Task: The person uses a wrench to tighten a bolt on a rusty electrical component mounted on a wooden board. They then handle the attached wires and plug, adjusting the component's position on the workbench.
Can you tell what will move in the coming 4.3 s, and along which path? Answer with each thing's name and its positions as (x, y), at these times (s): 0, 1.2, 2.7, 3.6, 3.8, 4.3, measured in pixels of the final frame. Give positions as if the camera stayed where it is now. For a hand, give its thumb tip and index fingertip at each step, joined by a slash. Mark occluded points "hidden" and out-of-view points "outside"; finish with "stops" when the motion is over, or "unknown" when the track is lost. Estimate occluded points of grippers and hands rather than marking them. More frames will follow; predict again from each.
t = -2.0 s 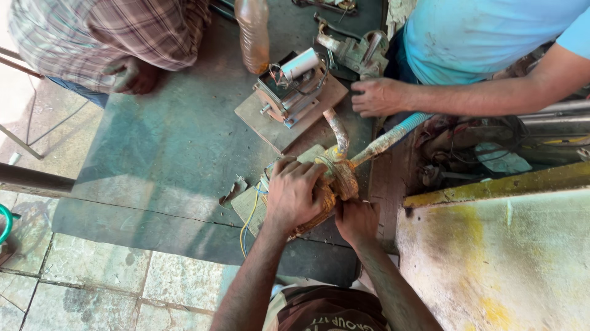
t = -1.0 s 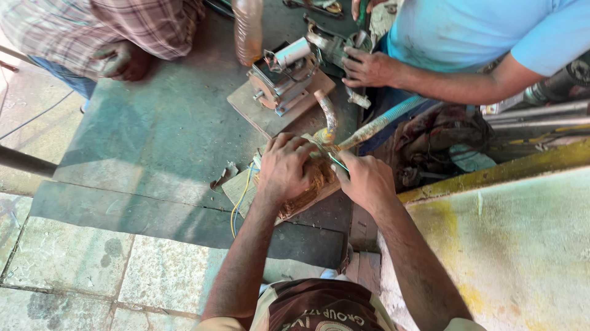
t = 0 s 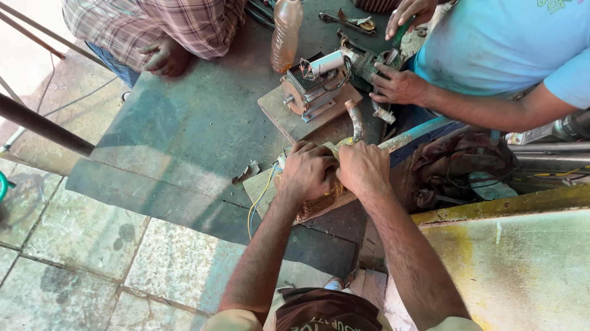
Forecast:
small steel wrench: hidden (356, 182) hidden hidden (345, 160) (345, 166)
left hand: (331, 175)/(333, 168) (330, 171)/(332, 166) (326, 168)/(326, 161) (325, 167)/(325, 160) stops
right hand: (346, 167)/(350, 162) (353, 182)/(356, 178) (339, 150)/(341, 140) (354, 158)/(356, 159) (351, 164)/(354, 164) (347, 173)/(351, 170)

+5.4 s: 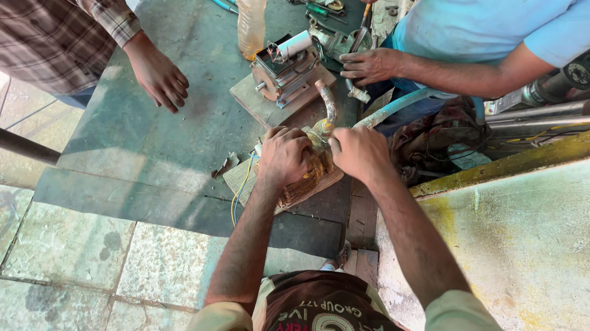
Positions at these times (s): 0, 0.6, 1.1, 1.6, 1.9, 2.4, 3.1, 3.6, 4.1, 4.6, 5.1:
small steel wrench: hidden hidden hidden (342, 136) (364, 179) (366, 191) (367, 191) (376, 180) (377, 120) (401, 185) (384, 184)
rusty pump motor on wooden board: (297, 167) (297, 167) (297, 167) (297, 167) (297, 167) (295, 170) (295, 169) (298, 178) (311, 182) (320, 197) (331, 195)
left hand: (305, 153)/(307, 148) (306, 153)/(306, 148) (305, 153)/(306, 148) (243, 129)/(244, 127) (263, 193)/(261, 187) (250, 179)/(256, 200) (254, 188)/(258, 194) (260, 202)/(261, 204) (266, 210)/(267, 212) (261, 201)/(267, 204) (304, 167)/(288, 166)
right hand: (332, 142)/(337, 146) (334, 136)/(339, 141) (335, 143)/(339, 143) (343, 134)/(350, 137) (370, 179)/(373, 178) (375, 190)/(376, 190) (377, 191)/(377, 192) (385, 179)/(387, 180) (387, 122)/(388, 119) (415, 181)/(413, 183) (389, 173)/(387, 170)

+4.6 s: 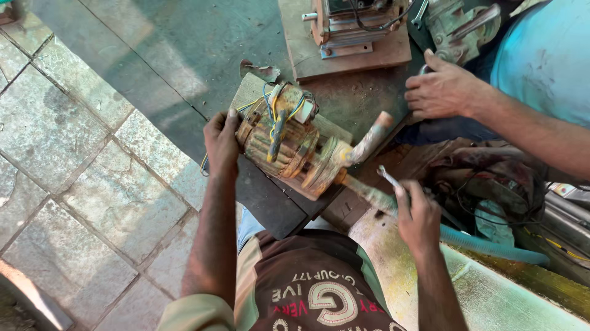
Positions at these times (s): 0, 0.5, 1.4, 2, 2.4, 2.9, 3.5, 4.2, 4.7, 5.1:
small steel wrench: (392, 180) (376, 157) (364, 139) (421, 201) (421, 240) (407, 200) (347, 124) stops
rusty pump motor on wooden board: (290, 143) (304, 149) (304, 133) (301, 160) (299, 164) (299, 164) (299, 164) (302, 158) (305, 153) (305, 150)
yellow and blue wires with orange plug: (205, 164) (205, 164) (205, 164) (205, 164) (205, 164) (235, 164) (242, 170) stops
left hand: (233, 111)/(240, 117) (288, 102)/(273, 90) (282, 108)/(273, 100) (247, 138)/(237, 123) (239, 195)/(226, 175) (233, 184)/(226, 187) (238, 190)/(240, 185) (254, 125)/(256, 124) (253, 108)/(255, 126) (255, 112)/(260, 126)
right hand: (400, 187)/(399, 187) (384, 162)/(385, 157) (380, 118)/(372, 136) (434, 196)/(433, 196) (423, 226)/(420, 218) (417, 198)/(419, 192) (400, 189)/(401, 178) (407, 206)/(412, 204) (411, 202)/(413, 203) (410, 202)/(414, 202)

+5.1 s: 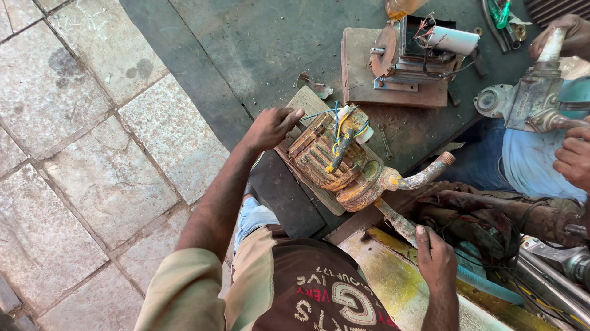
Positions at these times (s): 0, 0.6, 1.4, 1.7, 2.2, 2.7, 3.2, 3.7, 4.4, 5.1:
rusty pump motor on wooden board: (336, 158) (336, 156) (326, 159) (336, 153) (332, 146) (330, 148) (324, 144) (324, 153) stops
yellow and blue wires with orange plug: (309, 117) (309, 117) (309, 117) (259, 176) (217, 187) (196, 225) (84, 227) (224, 171) (293, 252) (339, 263)
left hand: (300, 110)/(295, 125) (223, 131)/(202, 121) (226, 155)/(209, 141) (242, 195)/(250, 194) (173, 225)/(170, 223) (103, 220)/(103, 213) outside/(1, 136) (57, 193)/(72, 186) (111, 226)/(119, 211) (135, 241)/(142, 219)
right hand: (420, 230)/(420, 231) (418, 230)/(416, 234) (409, 238)/(413, 233) (412, 239)/(423, 233) (409, 227)/(419, 220) (406, 230)/(417, 222) (401, 227)/(411, 220) (396, 236)/(415, 226) (356, 181)/(373, 181) (397, 247)/(396, 250)

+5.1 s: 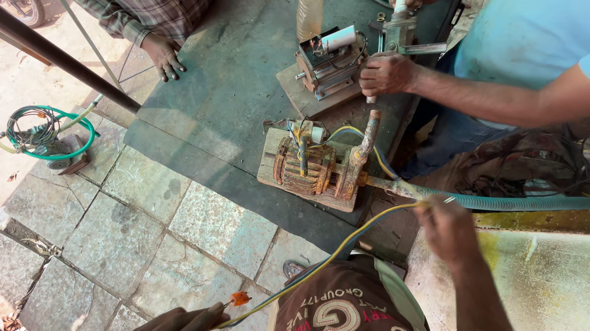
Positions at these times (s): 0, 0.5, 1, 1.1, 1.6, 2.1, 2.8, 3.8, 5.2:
yellow and blue wires with orange plug: (355, 234) (321, 221) (319, 208) (337, 214) (250, 175) (292, 188) (352, 261) (384, 252) (340, 215)
left hand: (203, 303)/(202, 284) (211, 309)/(210, 284) (227, 306)/(227, 282) (229, 300)/(231, 277) (198, 299)/(199, 278) (215, 304)/(217, 282) (167, 300)/(166, 299) (256, 271)/(264, 255) (237, 280)/(238, 268)
right hand: (417, 206)/(421, 210) (296, 174)/(297, 176) (423, 74)/(419, 91) (443, 109)/(440, 124) (329, 226)/(338, 227) (348, 70)/(349, 80) (323, 232)/(338, 233) (388, 190)/(394, 193) (377, 198)/(392, 203)

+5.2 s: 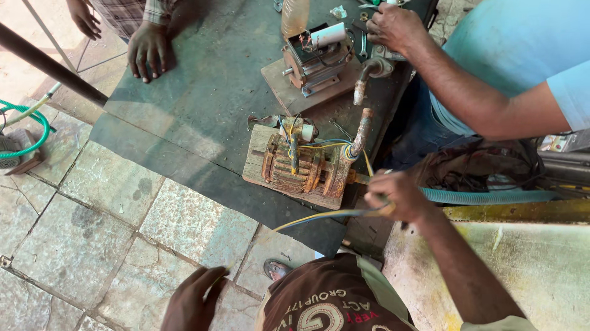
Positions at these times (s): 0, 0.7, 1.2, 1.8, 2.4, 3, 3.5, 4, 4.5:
yellow and blue wires with orange plug: (332, 214) (290, 184) (376, 199) (262, 217) (332, 151) (320, 235) (259, 204) (321, 156) (372, 211)
left hand: (226, 284)/(226, 271) (261, 286)/(261, 268) (305, 265)/(311, 249) (201, 303)/(201, 296) (304, 223)/(302, 193) (251, 265)/(255, 257) (242, 273)/(238, 262) (296, 229)/(291, 203) (321, 259)/(326, 244)
right hand: (368, 196)/(382, 201) (328, 98)/(319, 90) (410, 132)/(408, 158) (298, 178)/(311, 175) (354, 84)/(357, 92) (341, 195)/(350, 197) (294, 160)/(302, 151) (333, 112)/(332, 119) (375, 174)/(370, 170)

